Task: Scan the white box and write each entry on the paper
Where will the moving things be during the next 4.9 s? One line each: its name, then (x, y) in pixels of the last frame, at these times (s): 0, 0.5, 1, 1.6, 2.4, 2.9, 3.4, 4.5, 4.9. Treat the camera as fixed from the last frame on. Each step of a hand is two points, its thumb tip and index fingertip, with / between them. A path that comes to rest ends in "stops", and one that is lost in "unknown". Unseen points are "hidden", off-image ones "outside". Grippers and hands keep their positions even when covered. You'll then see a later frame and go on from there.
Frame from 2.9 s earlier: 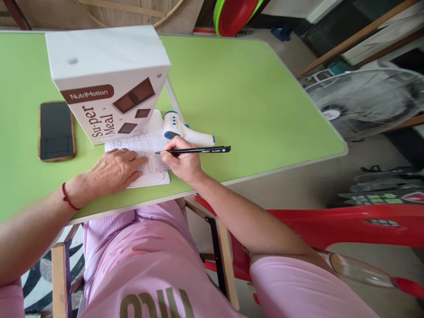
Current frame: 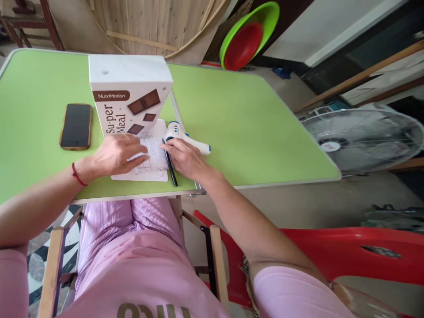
white Super Meal box: (130, 95) (128, 99) (133, 106) (137, 114) (139, 114) (139, 113) (142, 113) (129, 91) (129, 88)
black pen: (170, 163) (169, 170) (169, 170) (169, 170) (169, 170) (169, 170) (169, 170) (169, 170) (171, 153)
white and blue handheld scanner (infrared thermometer): (184, 139) (180, 137) (179, 164) (151, 166) (153, 164) (152, 164) (163, 151) (177, 133) (181, 134)
left hand: (146, 157)/(143, 155) (124, 119)/(113, 90) (124, 120)/(122, 105) (130, 130)/(126, 118) (130, 131)/(125, 116) (131, 132)/(125, 115) (125, 138)/(122, 118) (116, 120)/(92, 87) (143, 169)/(146, 159)
right hand: (171, 151)/(157, 149) (182, 149)/(177, 133) (170, 181)/(165, 180) (141, 183)/(142, 189) (142, 181)/(143, 182) (140, 181)/(142, 185) unknown

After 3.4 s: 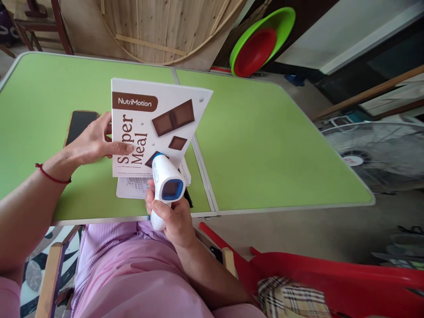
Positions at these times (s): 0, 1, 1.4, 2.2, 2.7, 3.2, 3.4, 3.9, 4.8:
white Super Meal box: (156, 125) (144, 101) (144, 97) stops
black pen: (188, 197) (188, 197) (192, 177) (218, 165) (213, 169) stops
white and blue handheld scanner (infrared thermometer): (177, 168) (191, 145) (197, 148) stops
left hand: (136, 153)/(132, 127) (127, 133)/(102, 94) (154, 186)/(157, 174) (149, 190)/(157, 182) stops

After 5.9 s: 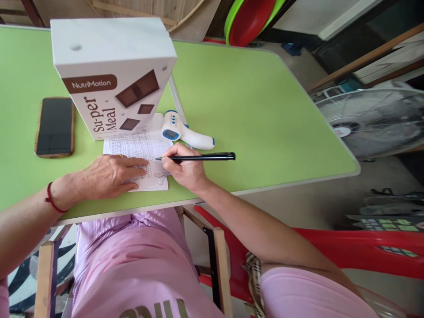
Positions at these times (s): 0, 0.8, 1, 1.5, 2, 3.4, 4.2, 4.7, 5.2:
black pen: (196, 157) (197, 157) (196, 157) (195, 157) (196, 157) (175, 168) (182, 167) (174, 168) (172, 171)
left hand: (135, 182)/(144, 174) (135, 182)/(144, 174) (135, 182)/(144, 174) (134, 182)/(144, 174) (135, 182)/(144, 174) (119, 185)/(127, 160) (125, 172)/(119, 161) (102, 115)/(67, 77) unknown
right hand: (165, 158)/(167, 163) (165, 158)/(166, 164) (164, 159)/(166, 164) (164, 159)/(166, 164) (164, 159)/(166, 163) (147, 179)/(156, 150) (162, 157)/(162, 144) (174, 148)/(160, 149) (181, 143)/(182, 126)

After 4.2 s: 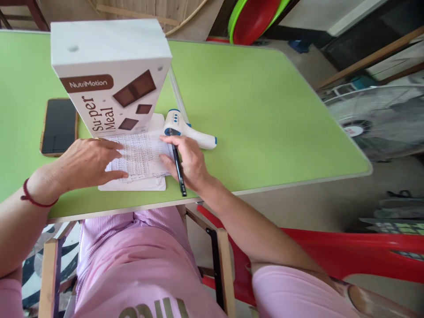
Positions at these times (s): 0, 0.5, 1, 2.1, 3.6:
white Super Meal box: (111, 76) (114, 78) hidden (127, 109) (131, 121)
black pen: (178, 165) (172, 167) (170, 170) stops
white and blue handheld scanner (infrared thermometer): (186, 132) (186, 132) (180, 129) (145, 172) (151, 187)
left hand: (124, 171)/(118, 160) (100, 114)/(67, 79) unknown
right hand: (161, 157)/(161, 143) (174, 148)/(160, 149) (181, 142)/(183, 125) (131, 194)/(131, 188) (134, 207)/(133, 208)

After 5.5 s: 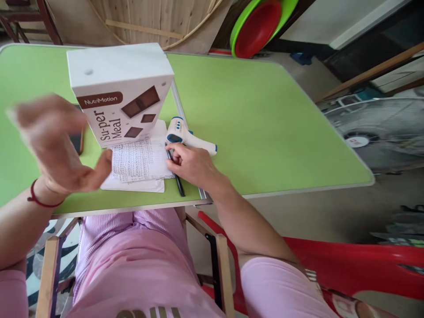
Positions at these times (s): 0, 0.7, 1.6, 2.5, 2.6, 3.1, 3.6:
black pen: (176, 172) (207, 163) (190, 166) (190, 166) (191, 165) (191, 166) (194, 164)
left hand: (110, 149)/(92, 118) (148, 190)/(149, 176) (141, 183)/(144, 178) stops
right hand: (168, 159)/(163, 154) (179, 154)/(167, 154) (157, 166)/(156, 168) (159, 165)/(159, 169) (159, 165)/(159, 169) (161, 164)/(161, 168) (163, 163)/(163, 167)

